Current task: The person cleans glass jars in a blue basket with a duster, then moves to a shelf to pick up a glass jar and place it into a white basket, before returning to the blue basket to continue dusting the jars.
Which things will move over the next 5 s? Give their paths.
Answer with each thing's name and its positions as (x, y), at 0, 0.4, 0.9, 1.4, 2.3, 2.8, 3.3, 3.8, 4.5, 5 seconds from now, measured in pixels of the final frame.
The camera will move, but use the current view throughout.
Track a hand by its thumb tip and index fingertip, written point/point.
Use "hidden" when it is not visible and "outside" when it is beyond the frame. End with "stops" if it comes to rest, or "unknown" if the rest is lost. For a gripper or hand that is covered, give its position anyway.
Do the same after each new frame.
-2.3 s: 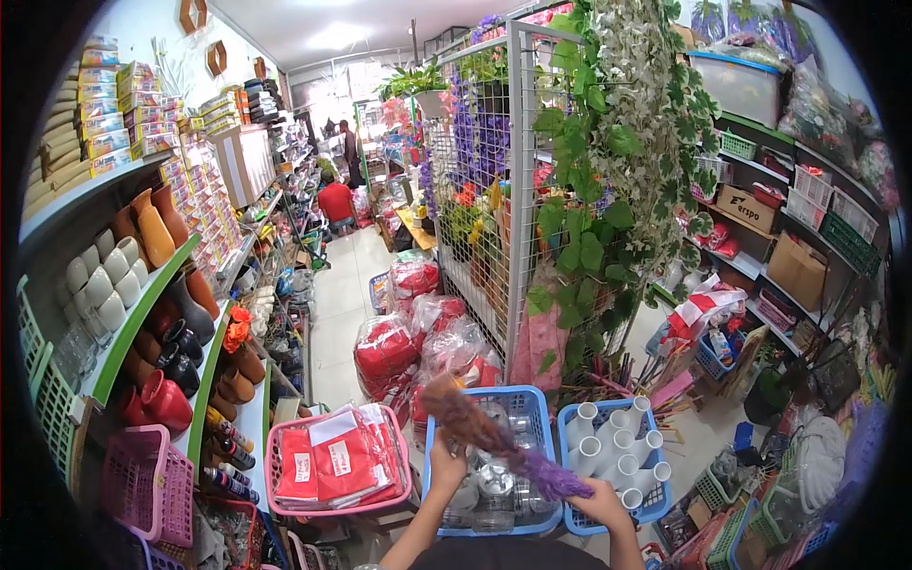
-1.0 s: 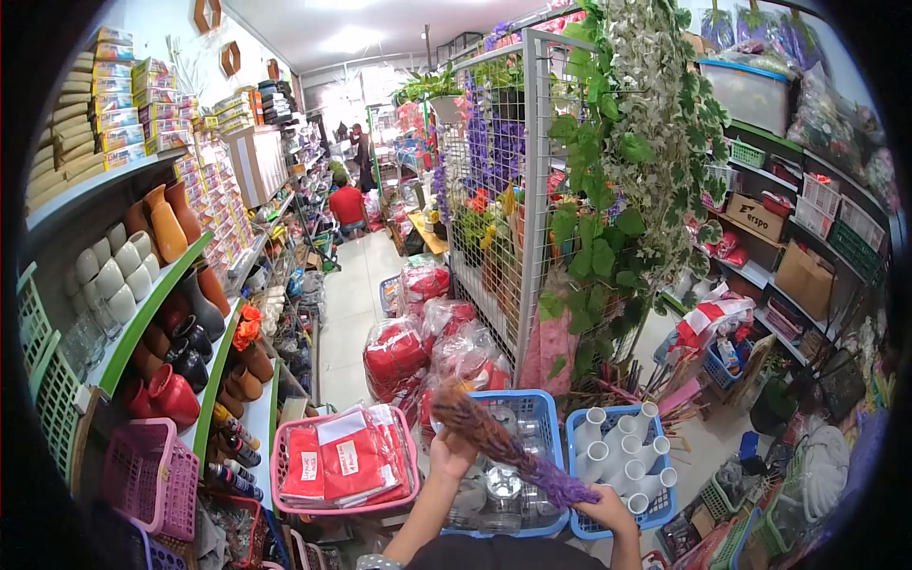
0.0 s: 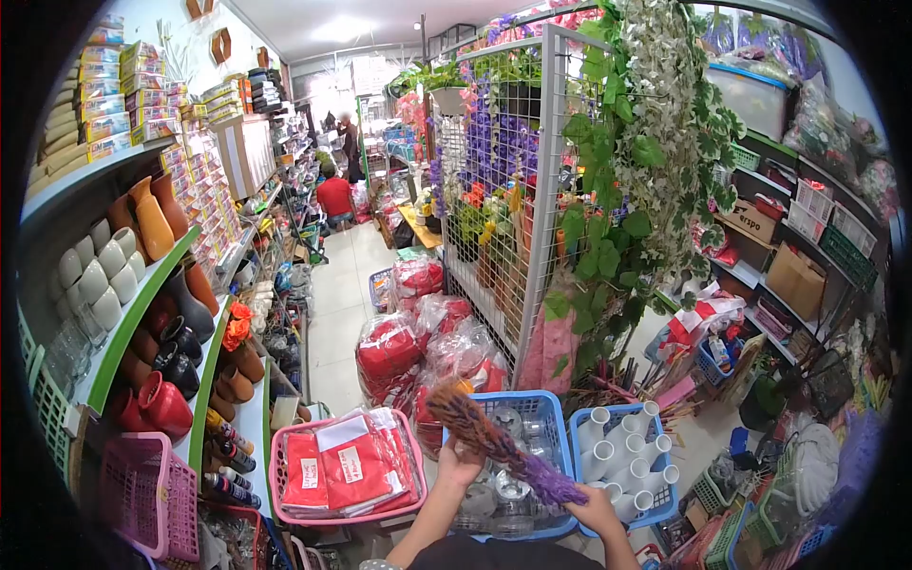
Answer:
brown and purple feather duster: (510, 453) (510, 463) (533, 478) (520, 443) (549, 397) (522, 398) (521, 454) (508, 453) (527, 450) (518, 445)
clear glass jar with silver lid: (467, 442) (457, 445) (456, 447) (465, 444) (510, 458) (502, 448) (469, 444) (477, 455) (497, 450) (498, 463)
left hand: (450, 429)/(464, 417) (441, 430)/(458, 424) (443, 433)/(460, 432) (475, 445)/(454, 427) (499, 475)/(516, 455) (488, 457)/(497, 440) (466, 444)/(467, 423) (484, 457)/(482, 433) (504, 457)/(498, 431) (491, 476)/(490, 456)
right hand: (562, 505)/(566, 490) (560, 510)/(563, 494) (593, 520)/(597, 506) (562, 500)/(571, 485) (532, 453)/(535, 455) (543, 460)/(550, 449) (569, 498)/(573, 485) (559, 491)/(561, 478) (573, 486)/(574, 476) (543, 473)/(551, 455)

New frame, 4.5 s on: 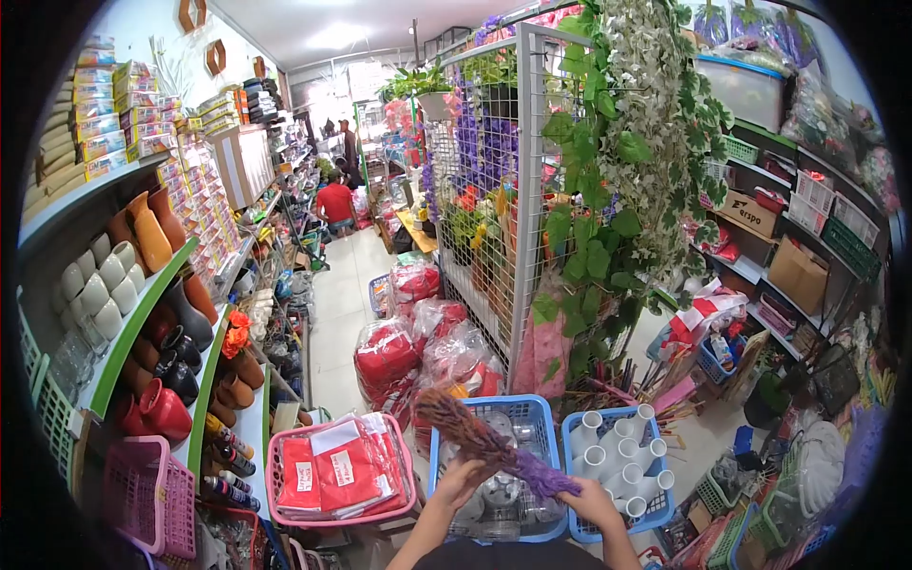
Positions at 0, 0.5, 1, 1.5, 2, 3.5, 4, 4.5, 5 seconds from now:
clear glass jar with silver lid: (477, 456) (479, 469) (483, 479) (396, 529) outside hidden hidden hidden hidden
left hand: (483, 463)/(479, 437) (472, 482)/(472, 462) (473, 490)/(476, 471) (387, 544)/(384, 519) outside unknown
right hand: (555, 494)/(557, 484) (529, 479)/(538, 461) (522, 481)/(524, 453) (414, 553)/(391, 501) outside unknown

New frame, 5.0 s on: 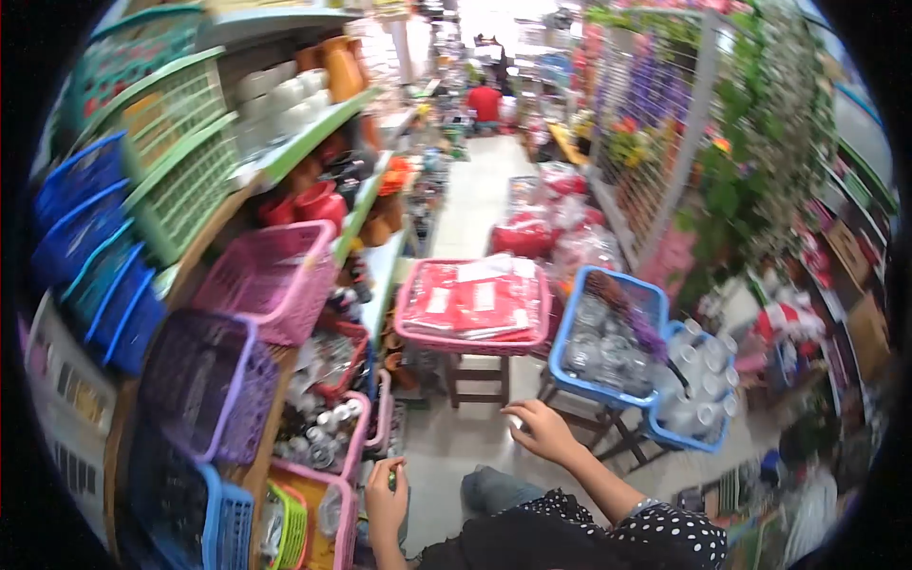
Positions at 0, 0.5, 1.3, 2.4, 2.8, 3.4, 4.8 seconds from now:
brown and purple feather duster: (634, 321) (634, 321) (651, 310) (646, 316) (686, 308) (669, 308) (640, 296)
clear glass jar with silver lid: (591, 313) (591, 313) (594, 307) (626, 316) (640, 297) (624, 306) (609, 298)
left hand: (400, 470)/(401, 463) (572, 380)/(573, 375) (604, 320)/(593, 296) (612, 304)/(631, 295) (625, 288)/(637, 284) (611, 304)/(621, 298) (596, 290)/(607, 288)
right hand: (511, 428)/(509, 413) (652, 367)/(657, 359) (665, 354)/(671, 340) (679, 342)/(672, 332) (705, 349)/(702, 338) (694, 354)/(687, 343) (653, 351)/(656, 338)

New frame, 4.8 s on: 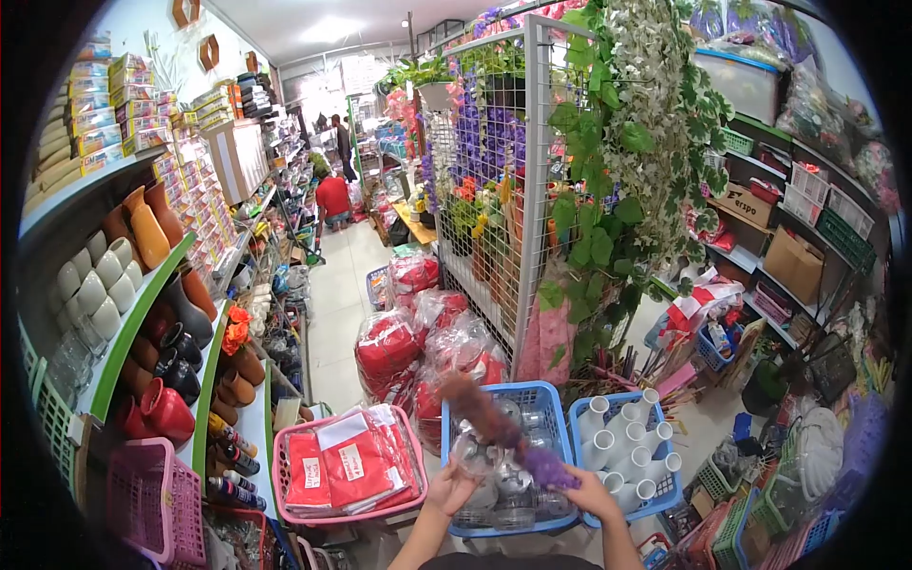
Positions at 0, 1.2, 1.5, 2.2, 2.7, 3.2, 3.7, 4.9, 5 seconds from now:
brown and purple feather duster: (513, 440) (530, 433) (531, 444) (519, 442) (519, 461) (529, 454) (519, 475) (523, 475) (536, 461)
clear glass jar with silver lid: (475, 455) (495, 455) (492, 452) (470, 445) (458, 452) (457, 451) (453, 464) (456, 456) (462, 447)
left hand: (453, 456)/(470, 440) (495, 459)/(498, 447) (490, 458)/(491, 443) (455, 452)/(462, 432) (450, 460)/(460, 443) (445, 456)/(454, 434) (466, 473)/(458, 446) (471, 453)/(471, 434) (471, 450)/(466, 431)
right hand: (548, 495)/(550, 471) (583, 469)/(577, 440) (585, 475)/(579, 451) (571, 483)/(566, 457) (568, 504)/(566, 478) (581, 495)/(578, 467) (571, 517)/(565, 488) (588, 503)/(578, 475) (594, 502)/(581, 473)

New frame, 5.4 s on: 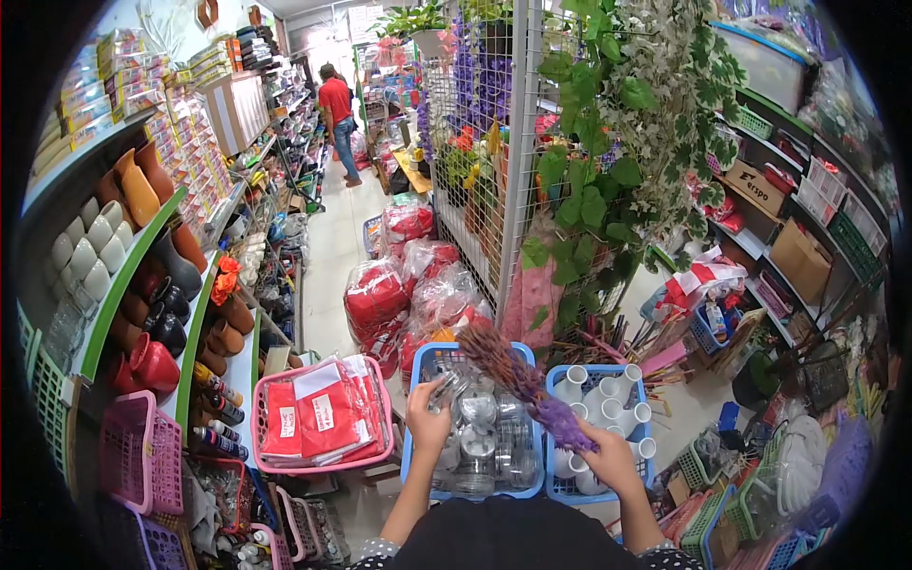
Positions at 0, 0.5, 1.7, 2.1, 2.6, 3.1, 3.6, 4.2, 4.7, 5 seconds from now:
brown and purple feather duster: (532, 392) (531, 390) (473, 434) (465, 443) (458, 445) (467, 447) (479, 417) (454, 403) stops
clear glass jar with silver lid: (447, 388) (442, 376) (402, 384) (396, 388) (399, 399) (392, 402) (422, 411) (435, 464) (398, 532) outside
left hand: (447, 401)/(443, 381) (439, 384)/(428, 375) (393, 382)/(411, 376) (391, 390)/(406, 385) (400, 414)/(397, 402) (389, 422)/(393, 407) (418, 444)/(420, 433) (431, 475)/(425, 469) (396, 539)/(389, 534) outside
right hand: (575, 453)/(574, 421) (574, 441)/(576, 409) (536, 482)/(525, 453) (513, 501)/(509, 469) (515, 504)/(499, 470) (530, 499)/(514, 467) (514, 461)/(513, 433) (491, 435)/(488, 407) (404, 510)/(389, 506) outside

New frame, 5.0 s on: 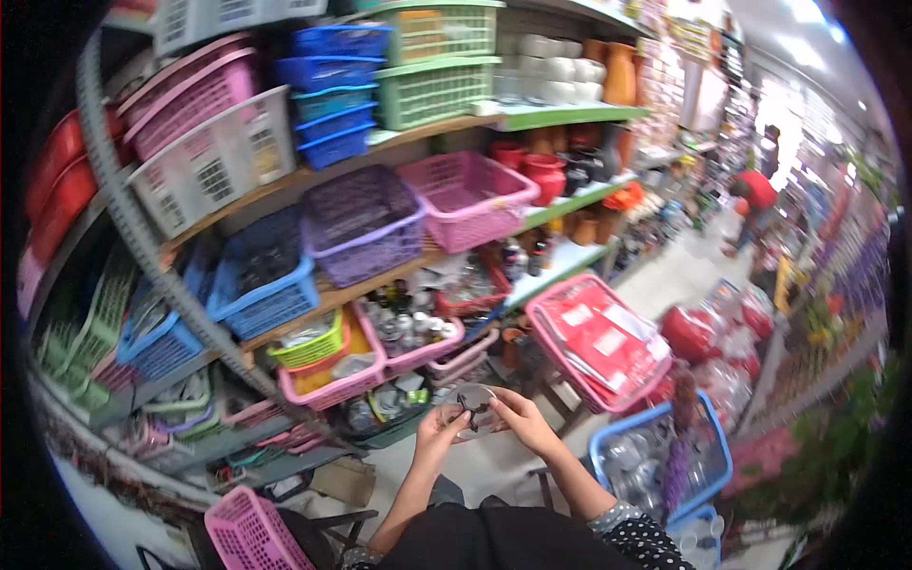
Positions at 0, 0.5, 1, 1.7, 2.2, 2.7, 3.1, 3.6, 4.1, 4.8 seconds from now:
brown and purple feather duster: (681, 435) (681, 435) (681, 435) (681, 435) (681, 435) (681, 435) (681, 435) (681, 435) (681, 435) (712, 463)
clear glass jar with silver lid: (472, 408) (271, 315) (258, 243) (278, 266) hidden hidden hidden hidden hidden hidden
clear glass jar with silver lid: hidden hidden hidden hidden hidden (630, 452) (630, 452) (643, 446) (663, 443) (683, 422)
left hand: (465, 414)/(461, 407) (268, 323)/(262, 314) (258, 261)/(256, 245) (258, 271)/(266, 265) (268, 276)/(269, 263) (465, 373)/(472, 367) (608, 460)/(616, 456) (631, 446)/(635, 434) (656, 439)/(663, 421) (674, 415)/(674, 415)
right hand: (493, 401)/(487, 389) (282, 299)/(285, 299) (252, 242)/(264, 234) (288, 274)/(287, 265) (277, 285)/(271, 267) (490, 393)/(495, 378) (632, 502)/(642, 495) (638, 468)/(649, 468) (671, 450)/(679, 452) (674, 495)/(687, 501)

